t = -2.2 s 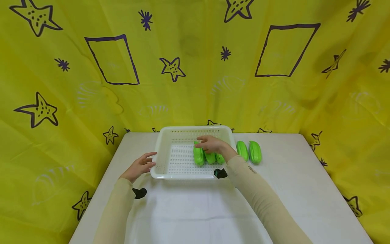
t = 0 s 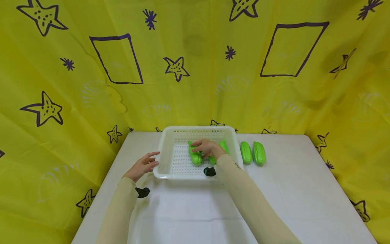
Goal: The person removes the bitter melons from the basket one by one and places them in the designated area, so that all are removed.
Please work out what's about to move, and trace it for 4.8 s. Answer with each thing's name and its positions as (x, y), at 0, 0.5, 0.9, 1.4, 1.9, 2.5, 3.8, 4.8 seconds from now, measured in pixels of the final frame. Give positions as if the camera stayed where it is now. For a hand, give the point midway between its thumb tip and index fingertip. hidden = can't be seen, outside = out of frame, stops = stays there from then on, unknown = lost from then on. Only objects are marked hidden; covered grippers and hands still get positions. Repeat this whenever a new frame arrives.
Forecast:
green bitter melon: (195, 154) (194, 154) (193, 154) (194, 153) (193, 149) (192, 142) (205, 135) (234, 143)
right hand: (193, 149) (193, 151) (193, 151) (193, 149) (192, 145) (191, 140) (206, 132) (236, 140)

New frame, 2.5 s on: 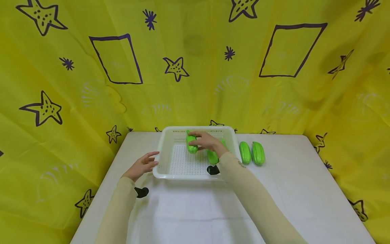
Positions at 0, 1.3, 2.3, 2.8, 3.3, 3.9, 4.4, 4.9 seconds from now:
green bitter melon: (191, 142) (204, 135) (234, 143) (251, 143) (264, 145) (272, 147) (272, 150) (270, 156)
right hand: (191, 140) (205, 132) (236, 140) (256, 139) (269, 141) (277, 144) (276, 147) (274, 152)

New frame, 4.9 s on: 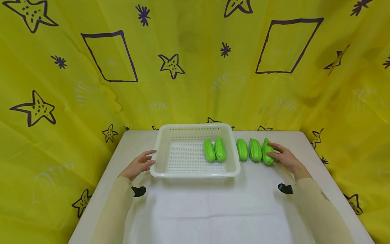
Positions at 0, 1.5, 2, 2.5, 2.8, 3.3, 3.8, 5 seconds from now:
right hand: (271, 148) (270, 147) (271, 148) (270, 148) (271, 147) (275, 141) (274, 135) (255, 132)

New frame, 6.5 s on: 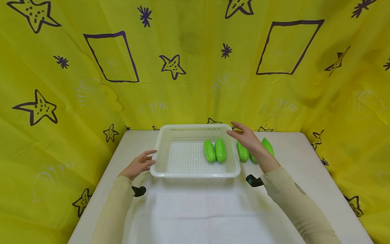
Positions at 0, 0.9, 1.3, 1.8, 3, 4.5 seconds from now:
right hand: (233, 127) (220, 126) (213, 131) (210, 137) (206, 141) (202, 147)

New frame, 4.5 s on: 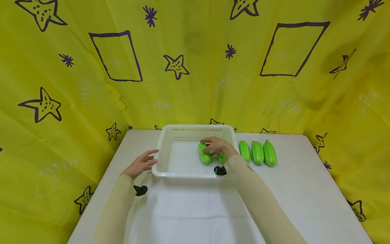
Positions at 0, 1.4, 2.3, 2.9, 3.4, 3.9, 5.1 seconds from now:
green bitter melon: (205, 153) (202, 152) (202, 150) (202, 148) (202, 144) (212, 140) (250, 164)
right hand: (204, 147) (201, 148) (200, 145) (199, 143) (201, 138) (212, 135) (253, 160)

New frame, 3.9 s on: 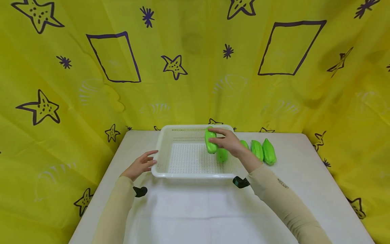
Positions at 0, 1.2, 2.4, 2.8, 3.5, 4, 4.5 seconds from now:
green bitter melon: (211, 140) (249, 164) (255, 180) (253, 178) stops
right hand: (211, 135) (252, 159) (255, 175) (253, 172) (253, 169) stops

